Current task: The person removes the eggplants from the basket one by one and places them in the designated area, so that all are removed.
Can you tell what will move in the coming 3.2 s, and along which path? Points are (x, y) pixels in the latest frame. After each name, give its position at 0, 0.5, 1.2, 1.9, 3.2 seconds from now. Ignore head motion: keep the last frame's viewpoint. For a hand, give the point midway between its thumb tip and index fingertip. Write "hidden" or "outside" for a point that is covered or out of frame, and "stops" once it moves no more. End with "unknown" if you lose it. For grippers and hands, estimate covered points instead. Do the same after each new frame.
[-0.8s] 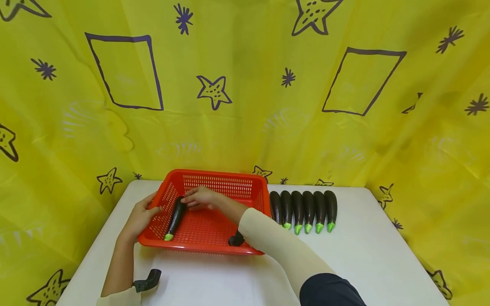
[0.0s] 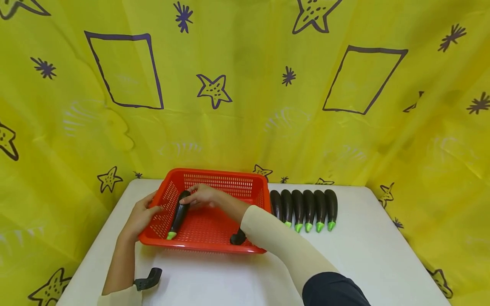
dark purple eggplant with green stem: (180, 214) (194, 203) (216, 205) (230, 200) (307, 198)
right hand: (186, 198) (201, 186) (220, 186) (236, 182) (311, 181)

